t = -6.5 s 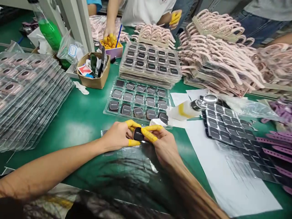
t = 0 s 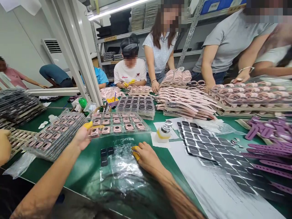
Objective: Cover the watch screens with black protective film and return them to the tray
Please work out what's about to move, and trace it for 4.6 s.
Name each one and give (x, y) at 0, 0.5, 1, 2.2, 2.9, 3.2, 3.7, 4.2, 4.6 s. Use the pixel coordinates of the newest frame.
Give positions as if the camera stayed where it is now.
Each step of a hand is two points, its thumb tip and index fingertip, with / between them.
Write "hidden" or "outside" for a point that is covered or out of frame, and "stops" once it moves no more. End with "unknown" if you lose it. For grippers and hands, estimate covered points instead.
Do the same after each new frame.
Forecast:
clear tray of pink watches: (117, 123) (123, 127) (128, 131) stops
pink smartwatch body: (140, 127) (146, 140) (147, 141) (123, 143) (126, 148) stops
pink smartwatch body: (129, 127) (137, 139) stops
pink smartwatch body: (117, 128) (127, 139) stops
white wiping cloth: hidden hidden (154, 141) (154, 141) (129, 142) (131, 142) (127, 152) (131, 151) (131, 147)
right hand: (136, 153)/(134, 155) (158, 147)/(152, 145) (162, 150)/(157, 148) unknown

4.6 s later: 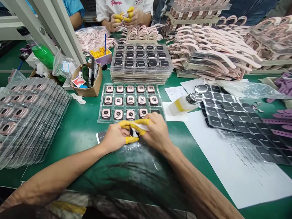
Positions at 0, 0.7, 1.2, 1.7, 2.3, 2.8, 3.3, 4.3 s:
pink smartwatch body: (134, 131) (105, 106) (107, 109) (128, 130) (135, 136) (135, 135) (159, 113) (156, 117)
pink smartwatch body: (143, 113) (143, 113) (143, 113) (143, 113) (143, 113) (143, 113) (143, 113) (131, 124)
white wiping cloth: (139, 127) (162, 130) (162, 130) (162, 130) (162, 130) (162, 130) (162, 130) (159, 130)
clear plastic backing sheet: (131, 154) (131, 154) (131, 154) (131, 154) (131, 154) (131, 154) (133, 153) (136, 151)
black protective film: hidden (116, 143) (109, 145) (120, 141) (135, 136) (135, 135) (159, 113) (156, 117)
left hand: (141, 143)/(137, 127) (111, 113)/(109, 102) (114, 117)/(112, 103) (135, 142)/(132, 123) (137, 145)/(137, 133) (137, 145)/(137, 131) unknown
right hand: (139, 125)/(139, 126) (108, 146)/(105, 138) (110, 142)/(108, 143) (139, 155)/(141, 156) (134, 136)/(138, 132) (134, 134)/(140, 128) (158, 110)/(157, 109) (157, 124)/(156, 117)

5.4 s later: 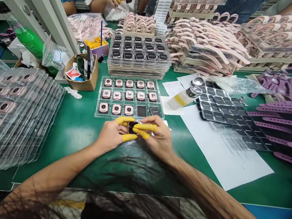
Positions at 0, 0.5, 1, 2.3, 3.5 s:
pink smartwatch body: (133, 128) (130, 123) (125, 127) (110, 102) (116, 108)
white wiping cloth: (164, 125) (155, 127) (124, 126) (138, 117) (138, 117)
left hand: (139, 139)/(134, 122) (134, 136)/(130, 119) (133, 138)/(132, 124) (113, 111)/(110, 100) (122, 120)/(116, 105)
right hand: (141, 127)/(140, 128) (161, 126)/(162, 130) (133, 124)/(133, 125) (122, 128)/(116, 129) unknown

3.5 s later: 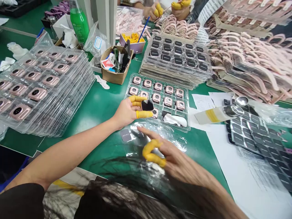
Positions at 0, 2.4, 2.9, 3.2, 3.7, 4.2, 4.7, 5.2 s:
pink smartwatch body: (147, 105) (169, 115) stops
pink smartwatch body: (155, 113) hidden (154, 109) (154, 109) (154, 108) (154, 127) (150, 124) (148, 127)
white wiping cloth: (175, 120) (175, 120) (175, 120) (175, 120) (175, 120) (168, 135) (170, 138) (154, 129)
left hand: (155, 119)/(148, 102) (180, 111)/(170, 107) (159, 109)/(157, 104) (155, 112)/(150, 107) (156, 108)/(153, 108) (170, 141)/(160, 124) (159, 136)/(156, 118) (152, 138)/(154, 124)

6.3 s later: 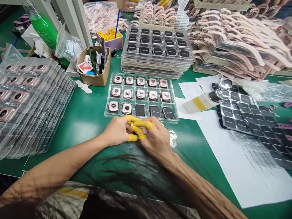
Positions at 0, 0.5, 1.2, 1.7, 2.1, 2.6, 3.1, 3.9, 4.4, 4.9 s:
pink smartwatch body: (133, 128) (111, 97) (117, 102) (139, 127) (145, 132) (144, 131) (143, 131) (124, 100) (142, 107) (140, 108)
white wiping cloth: (135, 126) (163, 124) stops
black protective film: (114, 136) (114, 136) (112, 140) (150, 159) (145, 131) (144, 131) (143, 131) (142, 115) (142, 107) (140, 108)
left hand: (139, 140)/(141, 124) (119, 105)/(115, 90) (125, 113)/(121, 96) (144, 137)/(141, 119) (145, 142)/(147, 126) (146, 141)/(147, 127) (146, 141)/(146, 127) (142, 100)/(131, 92) (143, 104)/(144, 103) (128, 99)/(127, 94)
right hand: (142, 125)/(138, 126) (113, 139)/(116, 129) (126, 140)/(117, 139) (153, 143)/(155, 142) (148, 132)/(150, 129) (146, 130)/(148, 128) (145, 130)/(148, 128) (137, 140)/(134, 135) (137, 142)/(136, 137) (142, 140)/(139, 135)

